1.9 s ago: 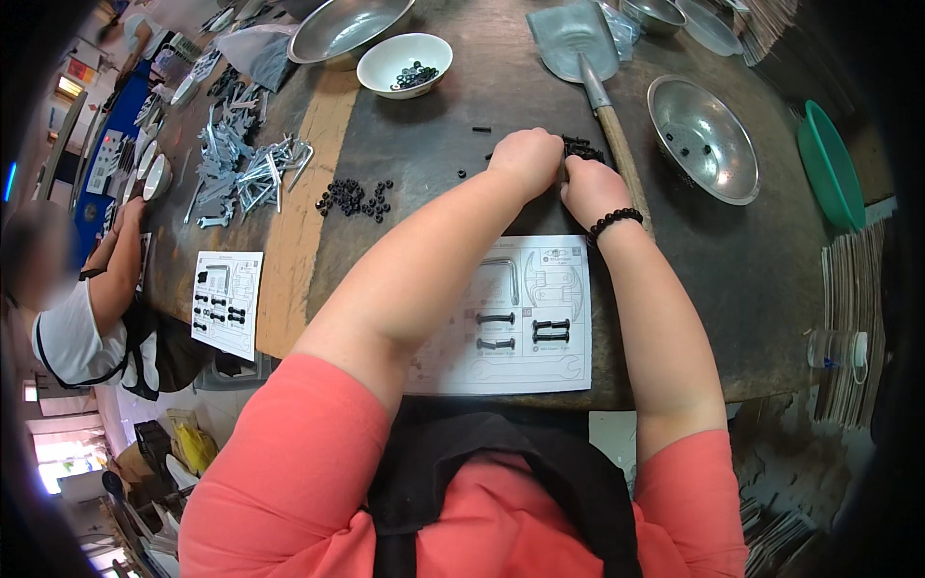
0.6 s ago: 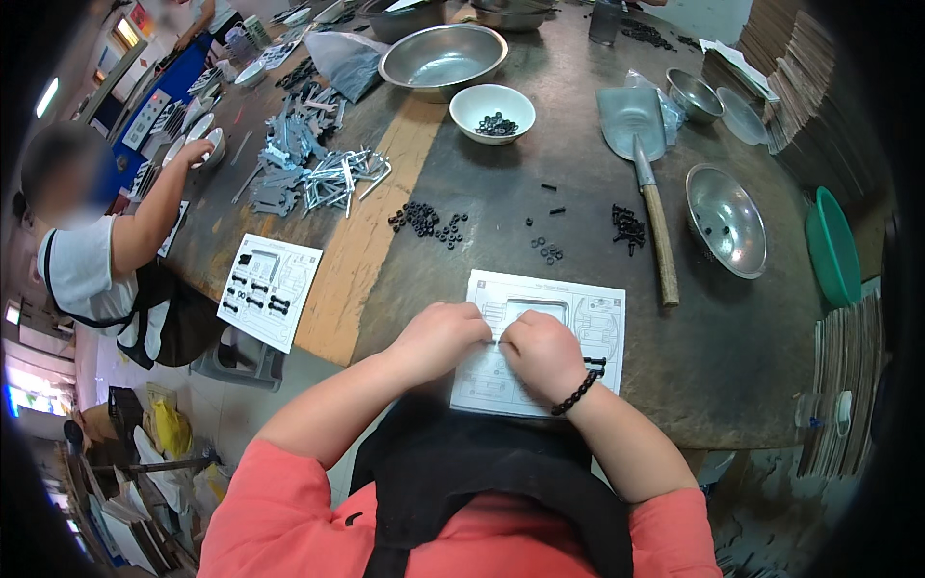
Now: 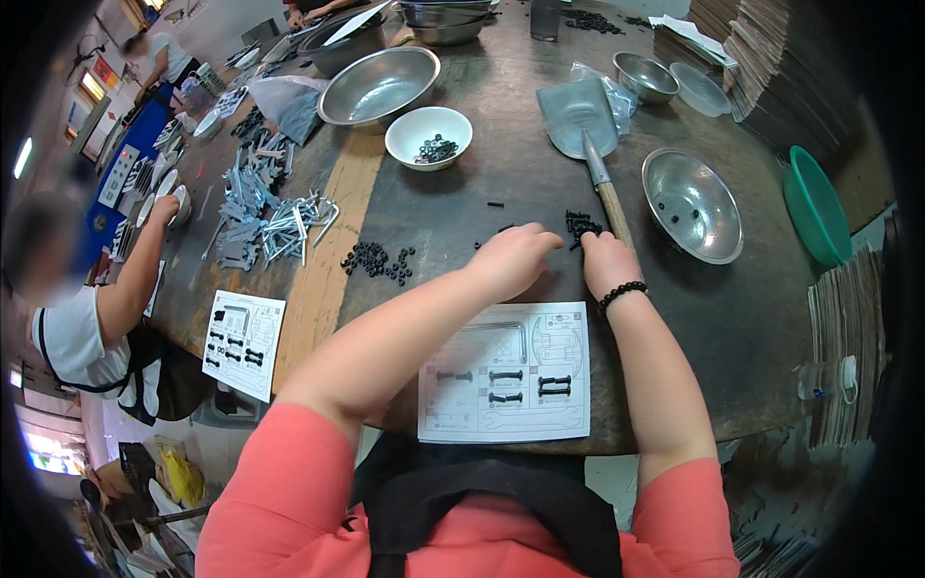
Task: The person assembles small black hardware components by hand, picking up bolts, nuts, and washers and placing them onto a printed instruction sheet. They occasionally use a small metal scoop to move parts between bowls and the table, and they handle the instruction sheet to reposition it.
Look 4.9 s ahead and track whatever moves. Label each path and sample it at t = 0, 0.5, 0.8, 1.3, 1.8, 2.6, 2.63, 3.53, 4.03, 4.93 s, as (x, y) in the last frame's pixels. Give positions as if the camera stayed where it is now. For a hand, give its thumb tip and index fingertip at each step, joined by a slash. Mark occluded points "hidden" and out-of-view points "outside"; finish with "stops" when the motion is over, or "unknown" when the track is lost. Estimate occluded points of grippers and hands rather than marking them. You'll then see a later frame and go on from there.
metal scoop with wooden handle: (596, 162) (596, 162) (596, 162) (596, 162) (596, 162) (590, 164) (591, 163) (669, 72) (636, 58) (608, 38)
black bolt: hidden hidden (451, 325) (444, 420) stops
black bolt: hidden hidden (532, 321) (460, 418) stops
left hand: (539, 266)/(553, 249) (553, 250)/(565, 246) (447, 335)/(456, 322) (434, 423)/(437, 416) (440, 423)/(437, 412) (455, 278)/(458, 250) (448, 289)/(452, 262) (364, 392)/(365, 379) (369, 401)/(371, 388) (372, 401)/(374, 385)
right hand: (590, 249)/(589, 249) (592, 256)/(587, 251) (542, 329)/(536, 318) (476, 421)/(477, 414) (479, 422)/(478, 415) (615, 256)/(629, 224) (631, 263)/(648, 229) (692, 139)/(701, 115) (658, 109)/(663, 91) (643, 84)/(642, 62)

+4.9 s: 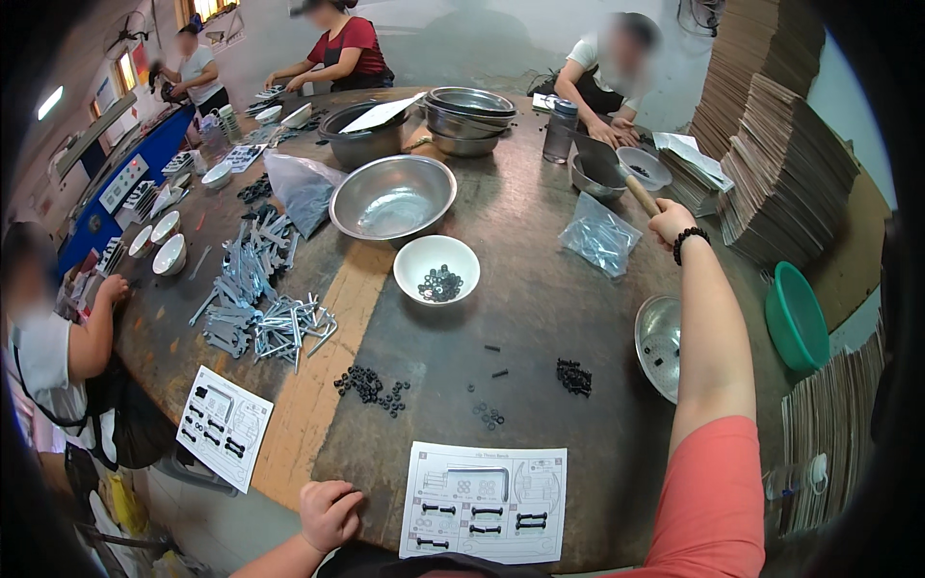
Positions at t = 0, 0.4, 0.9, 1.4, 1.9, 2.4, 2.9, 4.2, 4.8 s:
metal scoop with wooden handle: (623, 173) (616, 173) (596, 171) (590, 174) (607, 177) (619, 197) (593, 210) (571, 269) (611, 395)
small steel bowl of black pins: (596, 178) (596, 178) (561, 160) (547, 162) (539, 158) (529, 154) (529, 154) (548, 195) (594, 318)
left hand: (354, 509)/(359, 497) (356, 513)/(361, 500) (356, 511)/(361, 498) (356, 510)/(361, 498) (354, 509)/(360, 497) (354, 506)/(359, 496) (354, 509)/(360, 498) (355, 503)/(359, 492) (379, 480)/(389, 466)
right hand: (650, 227)/(652, 202) (653, 208)/(648, 194) (660, 211)/(654, 186) (652, 212)/(647, 189) (671, 234)/(665, 207) (660, 248)/(660, 242) (633, 225)/(629, 234) (644, 326)/(624, 312) (687, 435)/(665, 421)

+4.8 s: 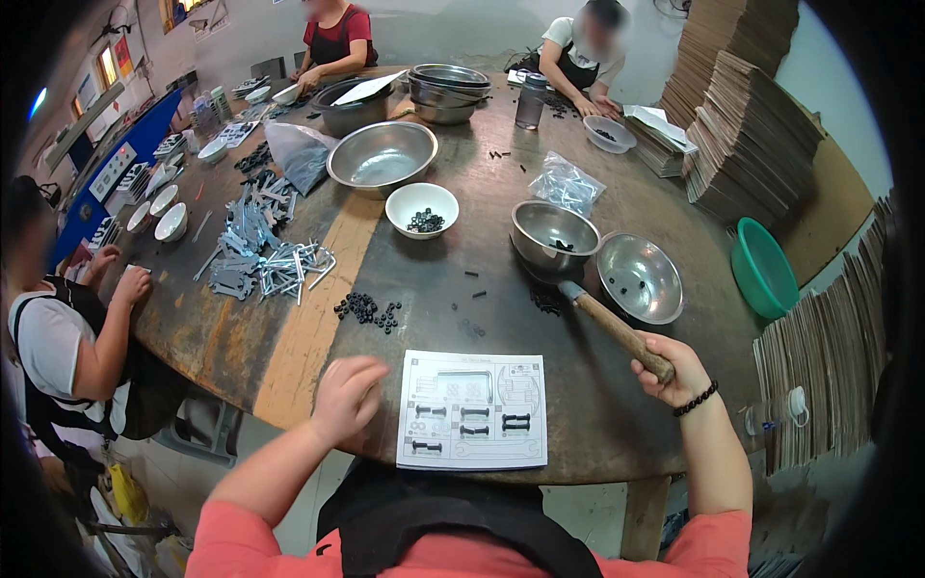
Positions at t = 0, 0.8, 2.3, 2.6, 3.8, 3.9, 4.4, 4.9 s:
metal scoop with wooden handle: (574, 293) (617, 375) (519, 141) (514, 153) (494, 219) (491, 224) (484, 267) (585, 250)
left hand: (377, 388)/(385, 370) (521, 261)/(525, 254) (338, 412)/(339, 398) (339, 410)/(339, 396) (333, 399)/(334, 388) (333, 399)/(334, 389) (332, 398)/(332, 386) (326, 396)/(326, 382)
right hand: (651, 341)/(630, 334) (710, 498)/(690, 471) (539, 152)/(538, 146) (549, 162)/(534, 155) (564, 259)/(550, 242) (567, 269)/(554, 253) (596, 337)/(577, 313) (725, 363)/(718, 323)

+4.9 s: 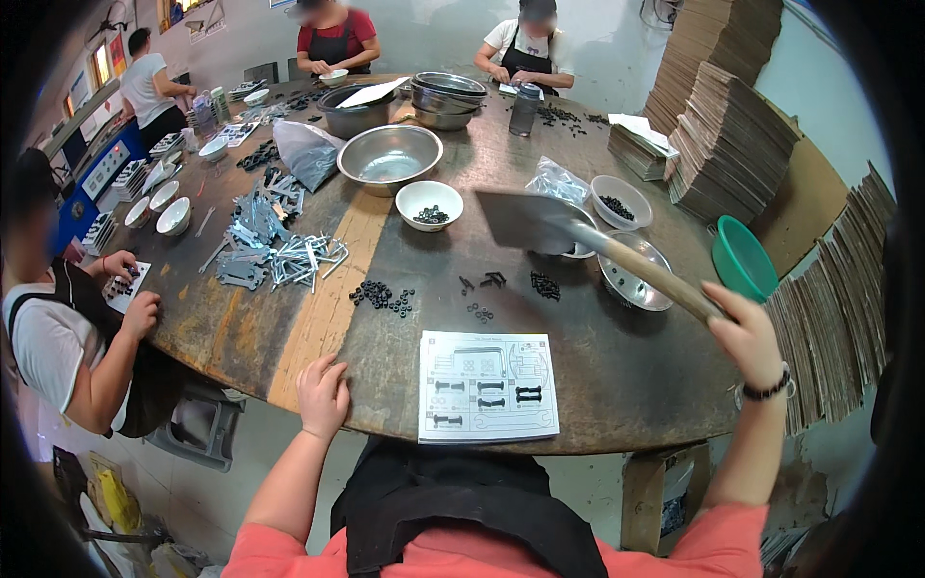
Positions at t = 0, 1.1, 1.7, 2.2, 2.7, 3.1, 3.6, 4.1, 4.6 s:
metal scoop with wooden handle: (585, 236) (699, 345) stops
bunch of black threaded pins: (493, 279) (493, 279) (478, 275) (437, 313) (443, 358) stops
black threaded pin: hidden hidden (489, 287) (505, 291) (463, 353) (450, 360) (457, 355) (455, 358) (446, 358)
left hand: (341, 382)/(341, 367) (452, 280)/(466, 262) (468, 277)/(468, 274) (428, 323)/(435, 315) (434, 369)/(438, 359) (436, 374)/(442, 357) (438, 375)/(444, 357) stops
right hand: (715, 326)/(705, 294) (658, 354)/(655, 344) (493, 294)/(502, 287) (505, 299)/(506, 293) (470, 364)/(465, 358) (456, 367)/(455, 363) (463, 364)/(466, 362) (469, 368)/(472, 369) (470, 374)/(469, 373)

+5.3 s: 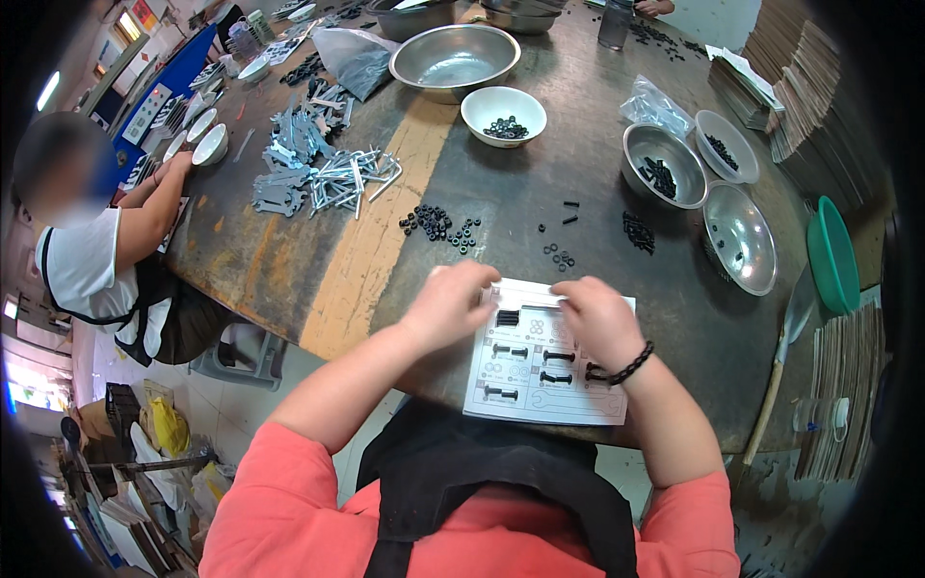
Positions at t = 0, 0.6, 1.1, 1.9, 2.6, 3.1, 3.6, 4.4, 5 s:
small black nuts: hidden (470, 245) (460, 253) (439, 254) (495, 368) stops
black washer: hidden hidden hidden hidden hidden hidden (549, 250) (517, 364) (512, 369)
black washer: hidden hidden hidden hidden hidden hidden (564, 257) (523, 370) (521, 369)
left hand: (493, 306)/(492, 282) (468, 255)/(463, 243) (457, 264)/(457, 252) (437, 259)/(441, 247) (488, 372)/(492, 362) (496, 330)/(502, 317) (539, 251)/(541, 246) (508, 369)/(512, 365) (494, 387)/(510, 373)
right hand: (565, 305)/(555, 292) (605, 287)/(599, 280) (629, 298)/(624, 289) (641, 305)/(636, 296) (639, 323)/(635, 313) (609, 302)/(606, 297) (575, 255)/(571, 253) (535, 370)/(537, 368) (535, 387)/(528, 375)

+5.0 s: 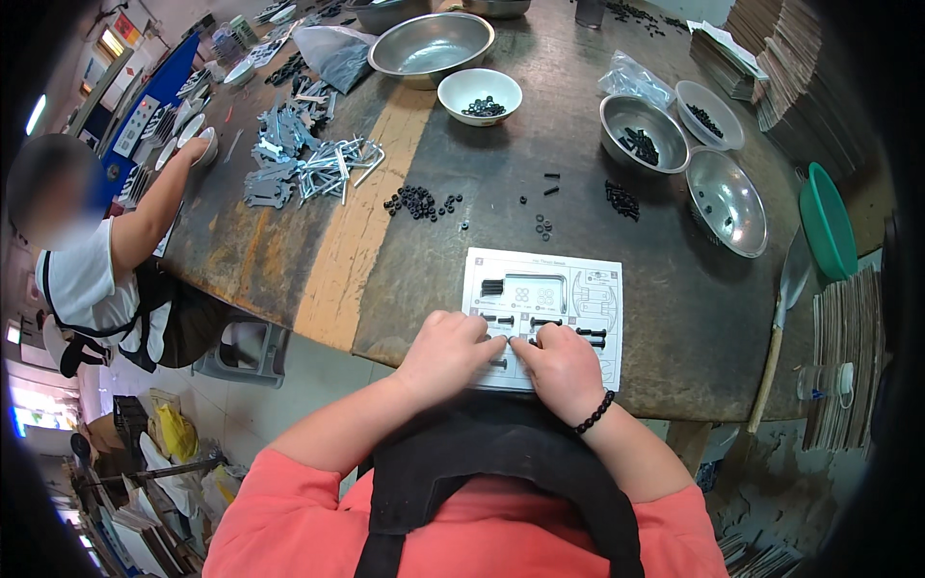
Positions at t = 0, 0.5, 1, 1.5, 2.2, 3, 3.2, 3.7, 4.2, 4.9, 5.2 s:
instruction sheet with hardware: (542, 321) (540, 321) (531, 317) (514, 320) (360, 290) (280, 277) (278, 278) (262, 278) stops
left hand: (485, 359)/(499, 344) (458, 391)/(456, 334) (442, 365)/(445, 341) (418, 354)/(423, 343) (287, 319)/(295, 310) (227, 310)/(231, 301) (219, 312)/(218, 307) (401, 228)/(402, 201) (458, 212)/(460, 202) (456, 210)/(463, 201) (435, 226)/(438, 219)
right hand: (527, 358)/(519, 346) (628, 351)/(624, 326) (606, 361)/(597, 333) (590, 366)/(580, 338) (588, 339)/(576, 313) (582, 320)/(573, 294) (581, 320)/(573, 297) (565, 316)/(560, 305) (579, 315)/(574, 306) (581, 321)/(577, 312) (584, 327)/(581, 318)

